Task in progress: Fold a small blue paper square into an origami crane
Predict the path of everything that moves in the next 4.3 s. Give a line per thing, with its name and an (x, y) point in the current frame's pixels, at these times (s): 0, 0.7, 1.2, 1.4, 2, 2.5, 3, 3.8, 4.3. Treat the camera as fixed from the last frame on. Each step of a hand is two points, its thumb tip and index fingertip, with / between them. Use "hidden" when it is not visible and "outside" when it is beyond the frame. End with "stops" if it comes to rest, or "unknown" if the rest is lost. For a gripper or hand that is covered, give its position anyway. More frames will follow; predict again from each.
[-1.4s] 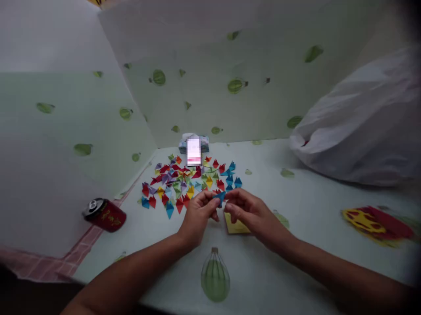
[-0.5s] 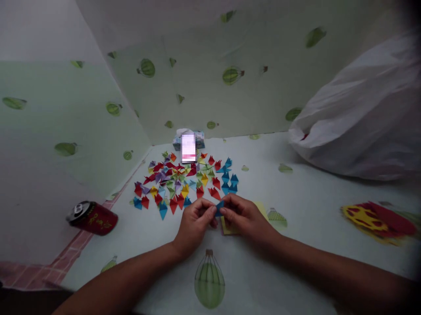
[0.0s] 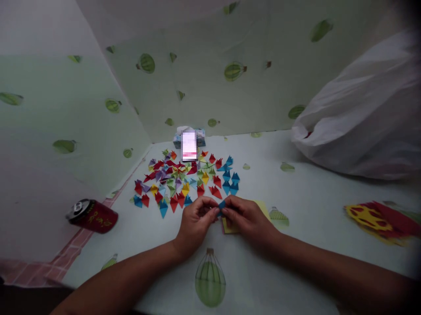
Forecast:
blue origami paper: (222, 207) (222, 209) (222, 209) (222, 209) (222, 210) (223, 209) (224, 210) (222, 212) (220, 216)
left hand: (219, 209)/(216, 207) (217, 210)/(217, 208) (218, 210)/(218, 210) (218, 210)/(218, 210) (218, 210)/(219, 211) (217, 210)/(221, 211) (219, 212)/(223, 213) (220, 212)/(218, 215) (219, 210)/(218, 212)

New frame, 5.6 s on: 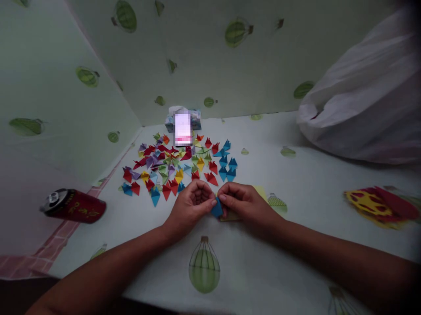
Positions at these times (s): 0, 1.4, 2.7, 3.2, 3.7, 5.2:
blue origami paper: (217, 208) (218, 210) (219, 211) (219, 205) (219, 204) (215, 195)
left hand: (219, 201)/(209, 194) (220, 202)/(215, 203) (222, 207)/(219, 211) (221, 203)/(215, 208) (221, 204)/(214, 211) (219, 198)/(209, 193)
right hand: (217, 196)/(220, 203) (219, 201)/(222, 205) (219, 198)/(227, 209) (220, 195)/(227, 207) (221, 195)/(225, 207) (219, 199)/(223, 199)

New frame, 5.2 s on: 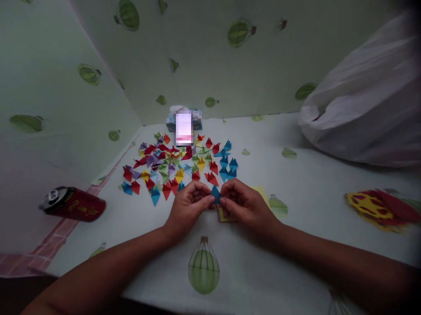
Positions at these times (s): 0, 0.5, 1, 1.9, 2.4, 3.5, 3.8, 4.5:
blue origami paper: (216, 195) (212, 198) (215, 195) (216, 199) (219, 204) (215, 197) (216, 199) (218, 201)
left hand: (219, 198)/(209, 193) (218, 201)/(214, 202) (217, 197)/(211, 199) (214, 199)/(217, 200) (221, 207)/(220, 205) (216, 199)/(213, 199) (214, 199)/(213, 204) (213, 200)/(215, 203)
right hand: (220, 200)/(224, 199) (218, 204)/(222, 208) (221, 196)/(223, 201) (221, 199)/(219, 200) (226, 195)/(229, 202) (220, 200)/(220, 204) (218, 204)/(222, 211) (220, 201)/(220, 207)

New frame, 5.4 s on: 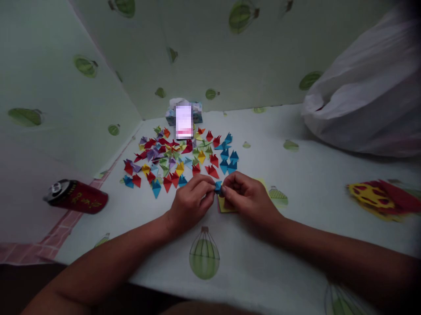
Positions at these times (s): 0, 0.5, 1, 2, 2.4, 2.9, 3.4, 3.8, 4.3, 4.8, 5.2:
right hand: (221, 188)/(225, 190) (221, 192)/(218, 196) (221, 191)/(222, 198) (221, 192)/(220, 198) (223, 189)/(225, 194) (223, 183)/(226, 191) (221, 189)/(221, 190) (220, 191)/(217, 195) (222, 188)/(221, 197) (220, 193)/(219, 196) (220, 191)/(221, 200)

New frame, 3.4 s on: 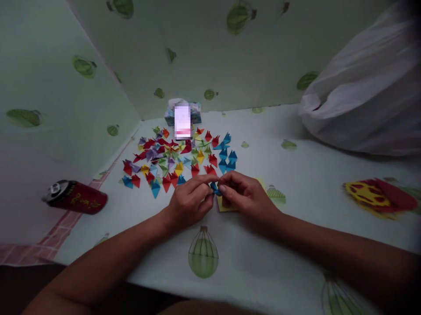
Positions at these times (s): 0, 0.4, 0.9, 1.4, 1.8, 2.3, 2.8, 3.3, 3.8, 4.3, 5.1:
left hand: (211, 192)/(214, 198) (209, 191)/(210, 196) (211, 192)/(210, 197) (209, 191)/(210, 197) (210, 192)/(211, 197) (211, 191)/(213, 197) (211, 194)/(214, 200) (210, 189)/(213, 194) (213, 185)/(212, 182) (211, 181)/(207, 182) (213, 186)/(210, 187)
right hand: (220, 188)/(220, 190) (218, 191)/(216, 194) (220, 188)/(220, 196) (218, 192)/(218, 195) (218, 190)/(220, 199) (222, 191)/(222, 196) (221, 185)/(225, 188) (224, 186)/(230, 197) (220, 194)/(226, 208) (218, 197)/(225, 206) (213, 188)/(220, 195)

